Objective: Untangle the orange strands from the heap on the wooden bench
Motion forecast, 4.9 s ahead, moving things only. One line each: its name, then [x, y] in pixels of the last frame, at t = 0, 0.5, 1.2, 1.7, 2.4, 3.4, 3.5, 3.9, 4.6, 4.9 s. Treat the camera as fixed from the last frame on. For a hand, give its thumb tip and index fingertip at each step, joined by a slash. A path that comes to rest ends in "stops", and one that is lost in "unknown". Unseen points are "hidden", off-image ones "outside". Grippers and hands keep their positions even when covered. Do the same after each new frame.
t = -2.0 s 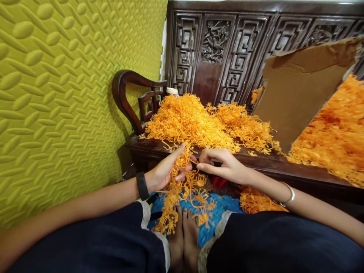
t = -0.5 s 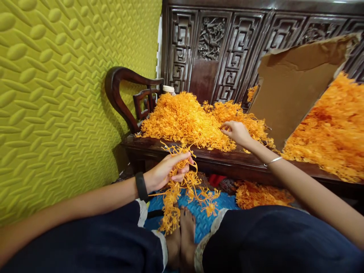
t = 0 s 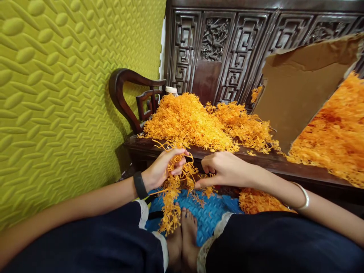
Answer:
tangled bunch of orange plastic strands: [178, 180] [178, 179] [170, 176] [169, 178] [159, 174] [165, 176] [165, 178] [169, 177] [171, 178] [172, 179]
left hand: [185, 151]/[188, 156] [182, 156]/[179, 165] [171, 149]/[170, 157] [171, 150]/[171, 157] [162, 145]/[158, 153] [167, 148]/[166, 156] [167, 148]/[165, 156] [174, 156]/[171, 165] [177, 160]/[172, 169] [176, 158]/[170, 169]
right hand: [197, 183]/[212, 176] [217, 182]/[231, 187] [218, 131]/[217, 125] [198, 186]/[198, 186] [245, 170]/[252, 180] [192, 186]/[200, 193] [196, 189]/[202, 192] [210, 185]/[218, 187] [215, 187]/[227, 188] [226, 185]/[238, 188]

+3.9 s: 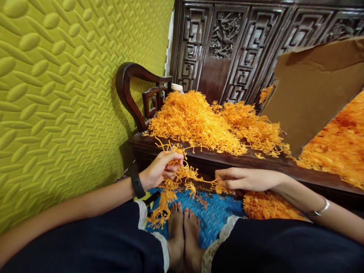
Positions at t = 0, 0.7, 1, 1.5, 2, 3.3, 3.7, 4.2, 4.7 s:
left hand: [183, 157]/[179, 166] [186, 161]/[181, 170] [186, 160]/[178, 170] [182, 154]/[177, 163] [187, 151]/[183, 161] [190, 152]/[183, 164] [182, 147]/[177, 157] [180, 143]/[179, 153] [183, 144]/[183, 154]
right hand: [221, 189]/[229, 191] [226, 191]/[238, 193] [238, 190]/[250, 194] [232, 138]/[234, 141] [227, 131]/[224, 127] [225, 168]/[224, 174] [238, 133]/[233, 130] [233, 132]/[230, 118] [195, 185]/[191, 182]

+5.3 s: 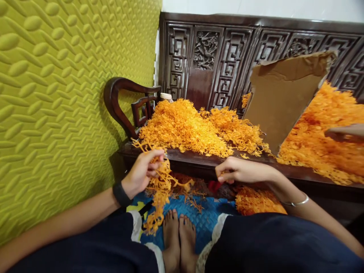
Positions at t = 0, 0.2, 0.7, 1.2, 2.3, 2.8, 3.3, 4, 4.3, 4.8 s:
tangled bunch of orange plastic strands: [161, 184] [163, 186] [170, 190] [168, 191] [168, 191] [168, 192] [171, 195] [175, 193] [176, 192] [162, 184]
left hand: [167, 153]/[162, 164] [168, 154]/[165, 164] [180, 158]/[176, 168] [177, 154]/[177, 164] [177, 154]/[180, 161] [179, 157]/[182, 165] [187, 168]/[184, 179] [192, 168]/[188, 180] [192, 170]/[187, 181] [169, 152]/[170, 162]
right hand: [216, 180]/[223, 184] [216, 149]/[213, 149] [210, 136]/[208, 125] [185, 176]/[186, 180] [184, 176]/[186, 168] [187, 177]/[188, 178] [189, 188]/[198, 191] [201, 191]/[215, 197] [203, 192]/[217, 197] [211, 146]/[215, 150]

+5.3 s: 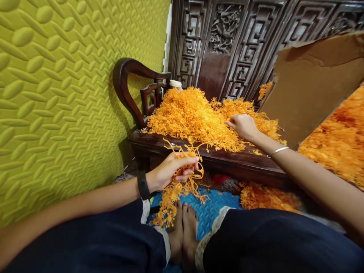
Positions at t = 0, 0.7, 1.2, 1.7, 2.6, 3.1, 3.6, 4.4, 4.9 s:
tangled bunch of orange plastic strands: [179, 184] [176, 184] [175, 189] [178, 189] [177, 183] [175, 184] [176, 186] [177, 188] [171, 185]
left hand: [199, 160]/[196, 170] [205, 172]/[196, 173] [204, 180]/[194, 192] [207, 180]/[195, 192] [198, 161]/[194, 173] [197, 160]/[196, 169] [200, 181]/[200, 170] [196, 173]/[198, 169] [199, 170]/[196, 168]
right hand: [225, 121]/[231, 126] [196, 159]/[207, 165] [206, 179]/[216, 184] [217, 181]/[232, 185] [233, 126]/[233, 126] [211, 128]/[208, 125] [197, 159]/[196, 155] [191, 167]/[188, 161] [194, 164]/[195, 166]

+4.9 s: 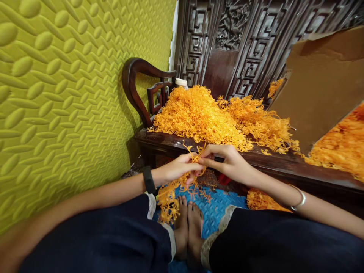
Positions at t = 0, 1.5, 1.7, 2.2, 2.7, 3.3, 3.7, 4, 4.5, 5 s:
tangled bunch of orange plastic strands: [178, 182] [192, 190] [181, 182] [179, 175] [183, 175] [184, 177] [192, 179] [196, 181] [191, 186] [182, 183]
left hand: [206, 169]/[203, 167] [209, 173]/[195, 183] [197, 162]/[186, 171] [197, 152]/[193, 159] [197, 158]/[203, 161] [185, 138]/[202, 138] [188, 137]/[200, 133] [198, 142]/[204, 140] [199, 144]/[204, 145] [202, 162]/[200, 168]
right hand: [201, 162]/[202, 165] [236, 161]/[245, 166] [261, 136]/[263, 141] [236, 123]/[237, 118] [211, 154]/[202, 146] [215, 146]/[218, 146] [201, 157]/[195, 154] [195, 160]/[195, 158] [197, 163]/[202, 164] [202, 172]/[205, 172]

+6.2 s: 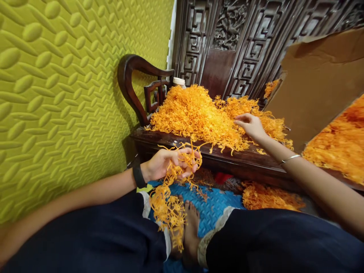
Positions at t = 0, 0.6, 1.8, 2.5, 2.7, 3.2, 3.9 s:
tangled bunch of orange plastic strands: [172, 184] [181, 184] [175, 179] [181, 183] [176, 184] [179, 189] [179, 178]
left hand: [177, 166]/[199, 158] [175, 160]/[195, 141] [182, 179]/[195, 164] [182, 164]/[201, 152] [184, 165]/[201, 155] [189, 164]/[198, 163] [196, 170]/[200, 157]
right hand: [233, 123]/[236, 120] [195, 167]/[188, 164] [201, 164]/[204, 169] [233, 123]/[235, 119] [231, 119]/[231, 113] [199, 163]/[188, 163] [201, 163]/[198, 160]

